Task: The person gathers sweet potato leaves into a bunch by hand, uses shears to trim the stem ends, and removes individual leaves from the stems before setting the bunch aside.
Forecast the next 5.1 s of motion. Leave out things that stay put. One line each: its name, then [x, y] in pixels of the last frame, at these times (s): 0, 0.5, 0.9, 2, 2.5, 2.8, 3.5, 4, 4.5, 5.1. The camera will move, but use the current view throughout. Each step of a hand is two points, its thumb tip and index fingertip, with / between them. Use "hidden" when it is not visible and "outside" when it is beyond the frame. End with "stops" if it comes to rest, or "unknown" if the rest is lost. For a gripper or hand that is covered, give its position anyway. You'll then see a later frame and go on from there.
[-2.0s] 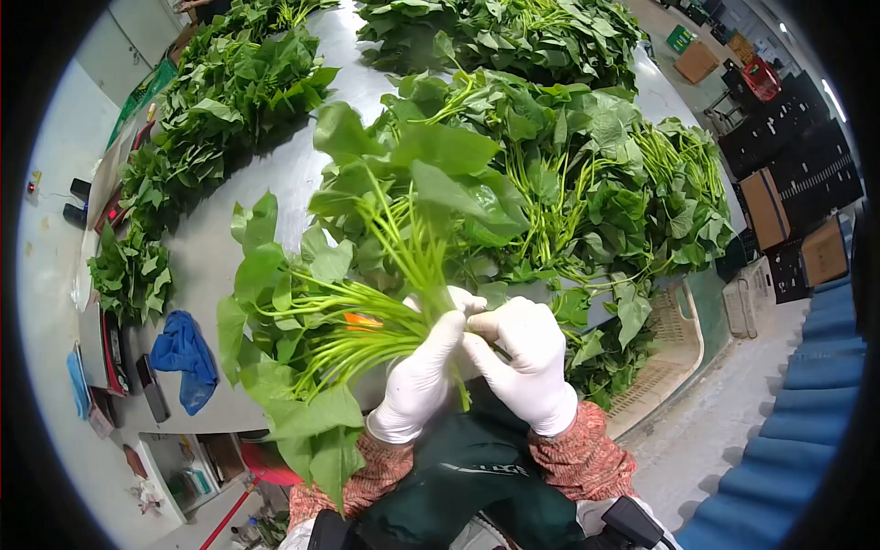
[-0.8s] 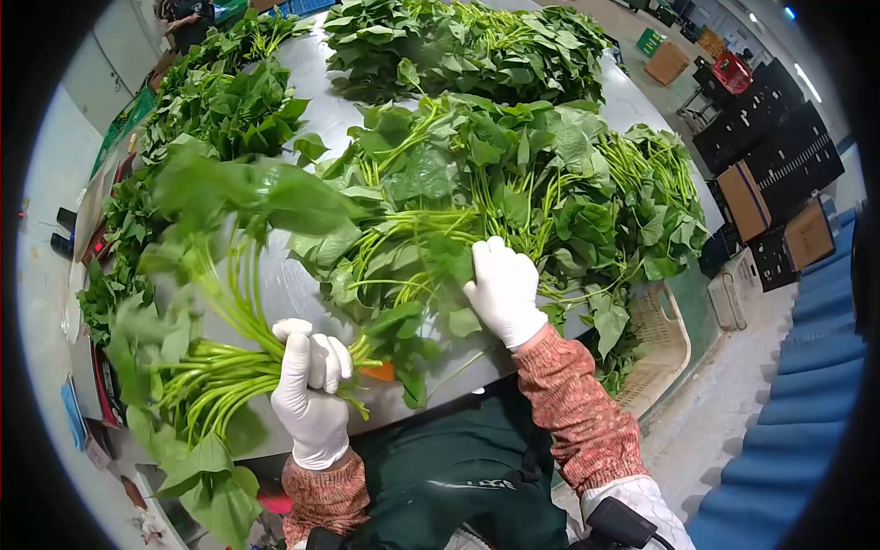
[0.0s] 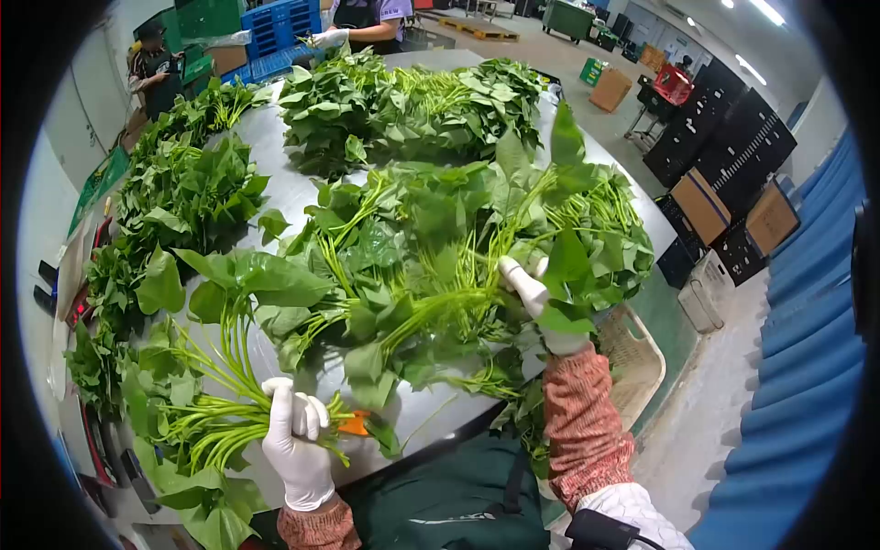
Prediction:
bunch of sweet potato leaves: [217, 392] [246, 377] [299, 346] [269, 339] [234, 353] [248, 357] [222, 370] [202, 373] [280, 354] [302, 355]
sweet potato sprig: [516, 234] [533, 226] [392, 321] hidden hidden hidden hidden hidden hidden hidden
sweet potato sprig: hidden hidden hidden hidden hidden hidden [412, 344] [481, 202] [435, 246] [337, 306]
left hand: [280, 388]/[289, 383] [301, 380]/[310, 376] [380, 367]/[389, 354] [315, 333]/[322, 361] [282, 336]/[297, 329] [313, 361]/[325, 343] [264, 378]/[270, 361] [241, 370]/[254, 368] [327, 358]/[338, 359] [359, 371]/[371, 381]
right hand: [510, 268]/[519, 264] [510, 272]/[504, 280] [436, 381]/[449, 375] [390, 355]/[402, 347] [397, 362]/[401, 322] [377, 390]/[380, 382] [480, 347]/[484, 332] [515, 289]/[514, 284] [423, 369]/[431, 352] [401, 393]/[430, 386]

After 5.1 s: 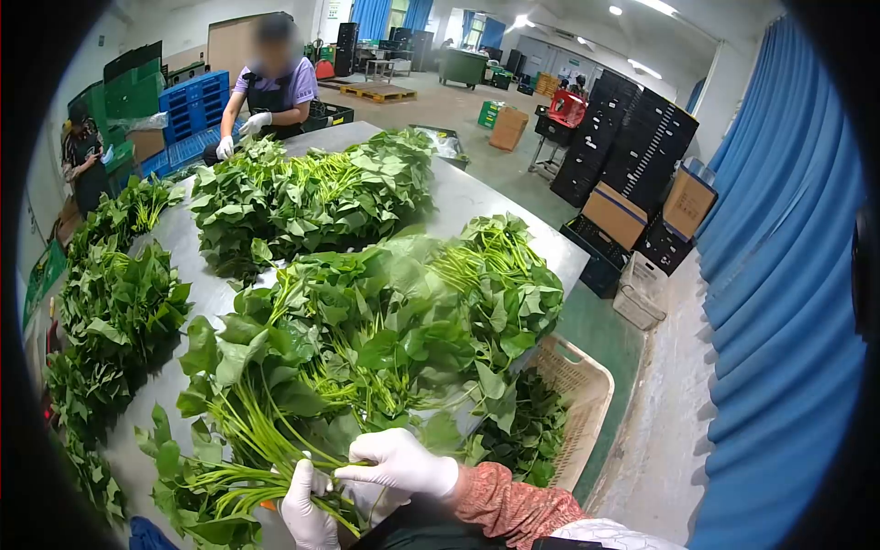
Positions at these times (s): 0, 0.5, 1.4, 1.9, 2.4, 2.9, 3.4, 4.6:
bunch of sweet potato leaves: [247, 454] [263, 459] [239, 447] [257, 449] [246, 474] [189, 481] [168, 495] [161, 497]
sweet potato sprig: [268, 406] [297, 404] hidden hidden hidden hidden hidden hidden
sweet potato sprig: hidden hidden hidden hidden hidden [278, 410] [279, 307] [226, 371]
left hand: [299, 460]/[312, 467] [323, 463]/[333, 464] [295, 467]/[317, 454] [306, 475]/[326, 476] [321, 487]/[331, 469] [278, 498]/[272, 486] [210, 483]/[214, 480] [211, 482]/[214, 477]
right hand: [340, 473]/[365, 463] [342, 475]/[352, 465] [429, 429]/[428, 401] [360, 492]/[337, 479] [311, 480]/[288, 450] [334, 417]/[324, 400] [342, 393]/[344, 386] [238, 405]/[244, 410]

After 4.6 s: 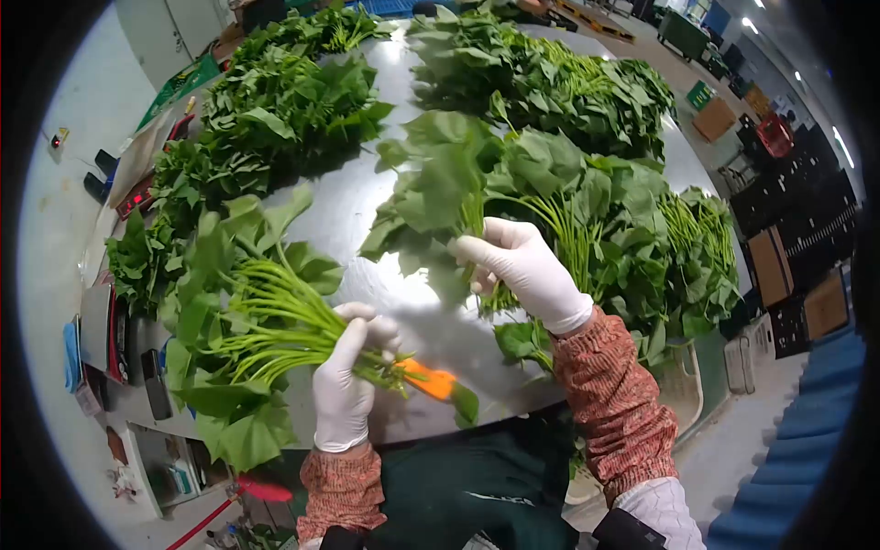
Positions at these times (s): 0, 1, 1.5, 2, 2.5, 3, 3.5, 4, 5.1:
bunch of sweet potato leaves: [268, 316] [422, 339] [427, 335] [405, 313] [386, 319] [376, 338] [322, 326] [384, 324] [348, 338]
sweet potato sprig: [461, 199] [488, 263] hidden hidden hidden hidden hidden hidden hidden
sweet potato sprig: [564, 227] [564, 227] [564, 227] [621, 194] [598, 212] [479, 252] [570, 277] [444, 296] hidden
left hand: [357, 318]/[365, 313] [520, 381]/[530, 384] [512, 376]/[496, 395] [467, 343]/[461, 367] [467, 345]/[457, 367] [492, 332]/[493, 354] [400, 302]/[405, 327] [461, 339]/[475, 345] [444, 345]/[445, 327]
right hand: [463, 242]/[458, 251] [520, 338]/[490, 339] [536, 321]/[532, 324] [640, 275]/[643, 270] [615, 292]/[615, 285] [551, 348]/[554, 338] [601, 323]/[599, 319] [484, 386]/[492, 343] [473, 389]/[470, 369]

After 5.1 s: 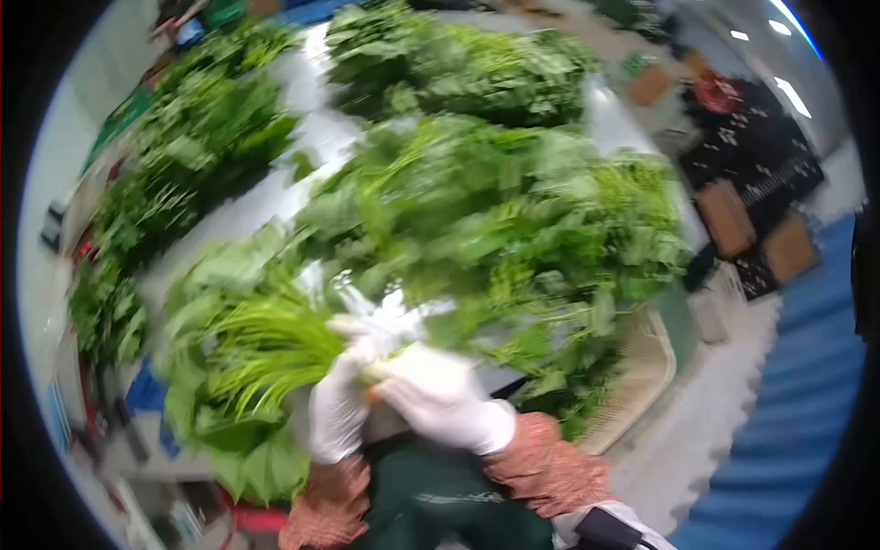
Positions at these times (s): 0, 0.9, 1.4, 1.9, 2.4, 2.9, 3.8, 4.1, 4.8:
bunch of sweet potato leaves: [261, 351] [249, 335] [251, 347] [256, 340] [265, 337] [265, 338] [280, 322] [283, 325] [310, 317]
sweet potato sprig: hidden hidden [469, 265] [493, 268] [485, 269] [503, 262] [567, 203] [532, 225] [353, 324]
left hand: [352, 345]/[355, 326] [363, 342]/[361, 340] [358, 350]/[355, 363] [349, 334]/[352, 356] [354, 329]/[354, 349] [355, 334]/[357, 343] [366, 339]/[373, 360] [366, 339]/[374, 350] [388, 358]/[393, 348]
right hand: [386, 387]/[376, 367] [428, 380]/[433, 367] [463, 332]/[480, 335] [514, 313]/[507, 300] [512, 330]/[488, 320] [493, 340]/[486, 329] [546, 303]/[560, 290] [524, 313]/[533, 297] [443, 377]/[437, 353]

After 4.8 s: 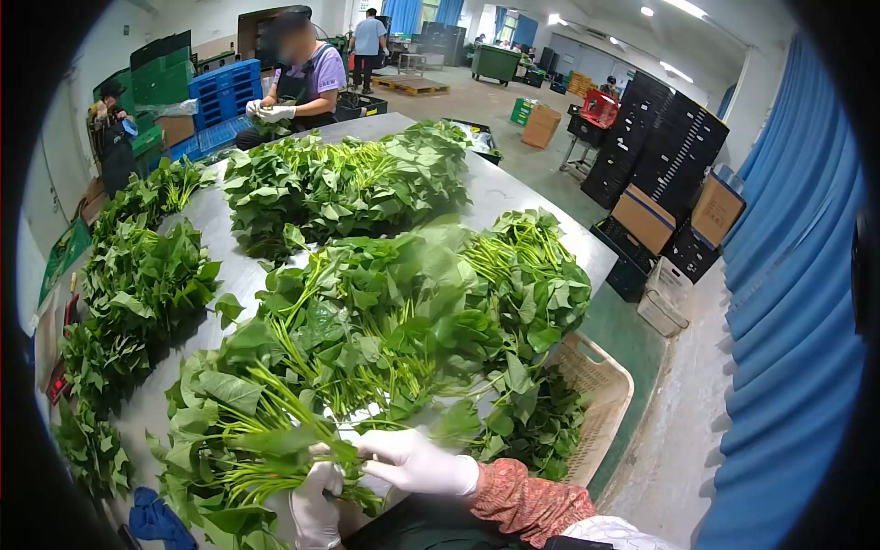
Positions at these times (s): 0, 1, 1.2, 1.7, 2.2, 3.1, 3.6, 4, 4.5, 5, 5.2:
bunch of sweet potato leaves: [254, 440] [198, 462] [215, 466] [196, 474] [224, 459] [228, 454] [230, 455] [202, 451] [200, 452] [206, 444] [212, 444]
loose leaf and stem scraps: hidden hidden hidden [444, 425] [444, 425] [444, 425] [444, 425] [444, 425] [384, 431] [539, 439] [535, 433]
left hand: [320, 461]/[323, 453] [262, 447]/[268, 445] [281, 449]/[287, 448] [258, 447]/[261, 444] [296, 447]/[301, 451] [304, 450]/[306, 444] [304, 448]/[309, 462] [270, 447]/[275, 456] [263, 447]/[270, 453] [266, 443]/[272, 443] [264, 442]/[270, 446]
right hand: [366, 467]/[355, 450] [375, 433]/[377, 409] [337, 471]/[322, 439] [390, 426]/[382, 407] [332, 456]/[330, 452] [354, 463]/[346, 452] [354, 468]/[351, 460] [398, 403]/[398, 398] [381, 451]/[373, 416] [568, 436]/[577, 436] [564, 425]/[575, 417]

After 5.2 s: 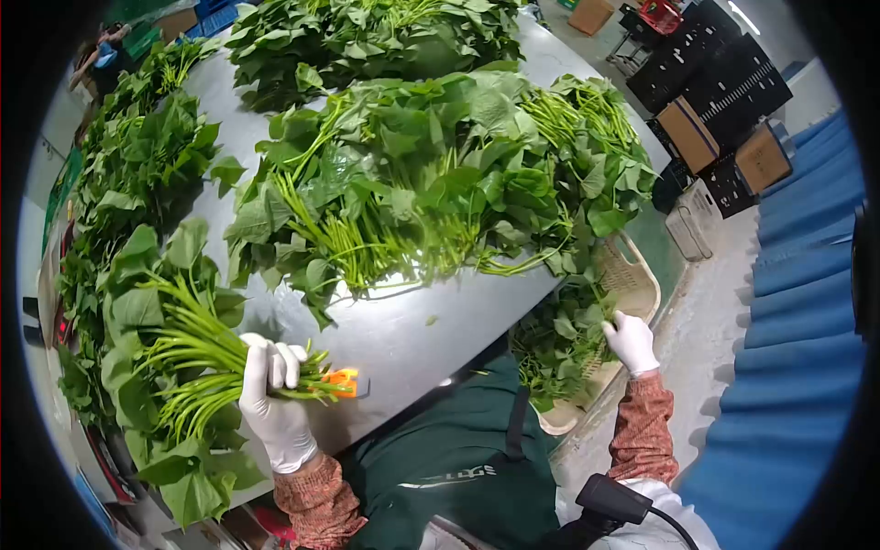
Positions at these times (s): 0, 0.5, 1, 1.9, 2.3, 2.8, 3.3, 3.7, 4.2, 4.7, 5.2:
bunch of sweet potato leaves: [190, 357] [203, 361] [199, 365] [184, 372] [189, 362] [215, 351] [238, 356] [223, 365] [224, 366] [222, 363] [224, 349]
large handful of sweet potato leaves: [461, 199] [461, 199] [516, 86] [444, 138] hidden hidden hidden hidden hidden hidden hidden
sweet potato sprig: hidden hidden hidden [321, 121] [365, 68] [483, 133] [459, 171] [382, 198] [360, 225] [446, 270] hidden
left hand: [256, 343]/[264, 347] [288, 351]/[296, 357] [281, 351]/[290, 360] [253, 355]/[259, 359] [277, 353]/[285, 360] [320, 344]/[321, 358] [330, 343]/[338, 354] [309, 350]/[319, 373] [311, 352]/[321, 349] [322, 359]/[336, 364] [315, 359]/[315, 347]
right hand: [603, 328]/[615, 321] [425, 240]/[470, 176] [553, 184]/[589, 132] [318, 142]/[329, 161] [387, 176]/[370, 180] [483, 252]/[466, 255] [478, 269]/[454, 267] [418, 296]/[416, 283] [374, 322]/[371, 311] [393, 369]/[380, 360] [646, 271]/[595, 226]

